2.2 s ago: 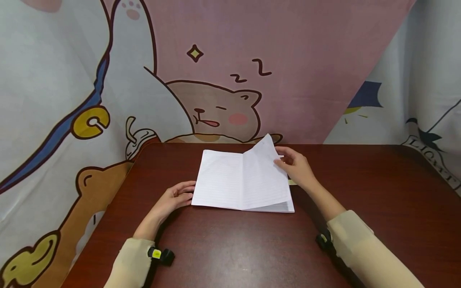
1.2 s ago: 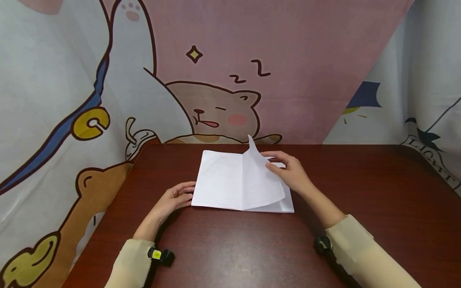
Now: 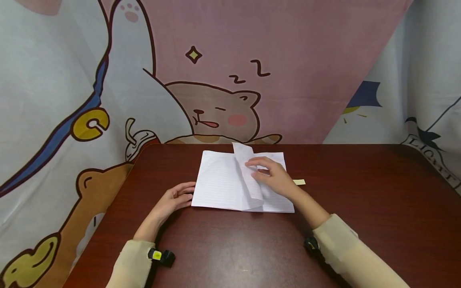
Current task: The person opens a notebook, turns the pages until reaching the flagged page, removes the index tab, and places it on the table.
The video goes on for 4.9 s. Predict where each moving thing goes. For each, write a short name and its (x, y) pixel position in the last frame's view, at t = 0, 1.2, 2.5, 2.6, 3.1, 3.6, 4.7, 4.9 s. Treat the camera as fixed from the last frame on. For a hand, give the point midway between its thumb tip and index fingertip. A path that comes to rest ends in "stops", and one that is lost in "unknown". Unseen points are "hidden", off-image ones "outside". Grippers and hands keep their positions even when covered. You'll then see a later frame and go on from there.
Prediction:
right hand: (254, 170) (237, 172) (243, 166) (243, 166) (250, 163) (259, 159) (273, 155) (276, 154)

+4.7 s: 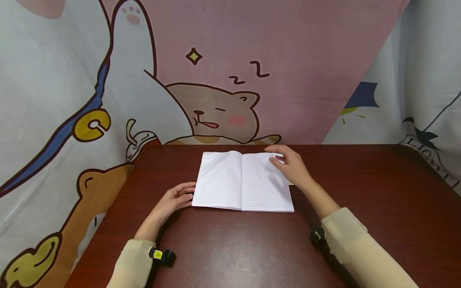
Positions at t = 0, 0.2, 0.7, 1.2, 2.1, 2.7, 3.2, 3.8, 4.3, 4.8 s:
right hand: (273, 155) (276, 154) (283, 153) (287, 153) (290, 160) (288, 163) (288, 162) (285, 162) (285, 158) (287, 158)

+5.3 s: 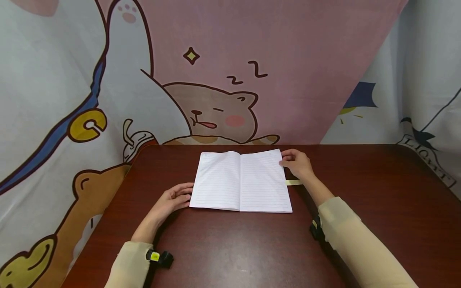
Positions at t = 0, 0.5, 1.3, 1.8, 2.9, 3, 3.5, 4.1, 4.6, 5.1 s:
right hand: (287, 159) (284, 159) (280, 159) (277, 162) (273, 167) (272, 168) (268, 170) (261, 172) (254, 172) (248, 172)

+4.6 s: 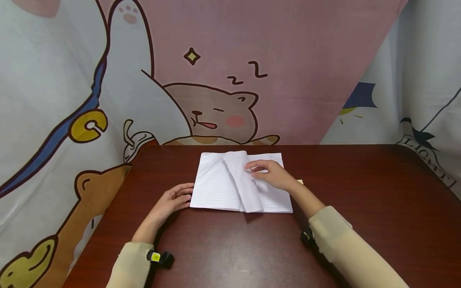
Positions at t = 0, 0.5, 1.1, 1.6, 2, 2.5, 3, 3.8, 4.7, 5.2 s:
right hand: (254, 172) (249, 172) (244, 175) (244, 177) (248, 171) (255, 167) (262, 164) (272, 161) (281, 161) (286, 160)

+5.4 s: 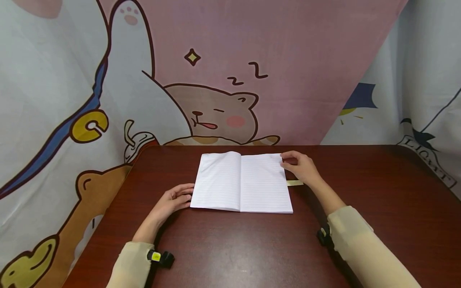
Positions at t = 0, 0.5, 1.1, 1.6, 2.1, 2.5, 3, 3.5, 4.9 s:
right hand: (287, 160) (287, 162) (288, 165) (287, 167) (287, 167) (288, 166) (288, 162) (288, 163) (275, 164)

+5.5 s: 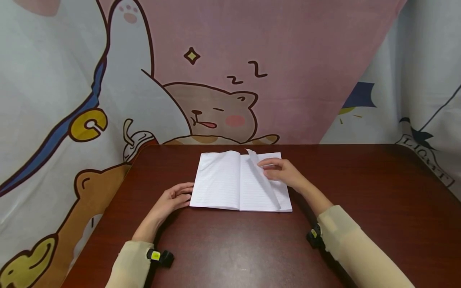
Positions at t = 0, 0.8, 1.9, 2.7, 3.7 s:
right hand: (266, 169) (256, 172) (244, 178) (262, 164) (288, 161)

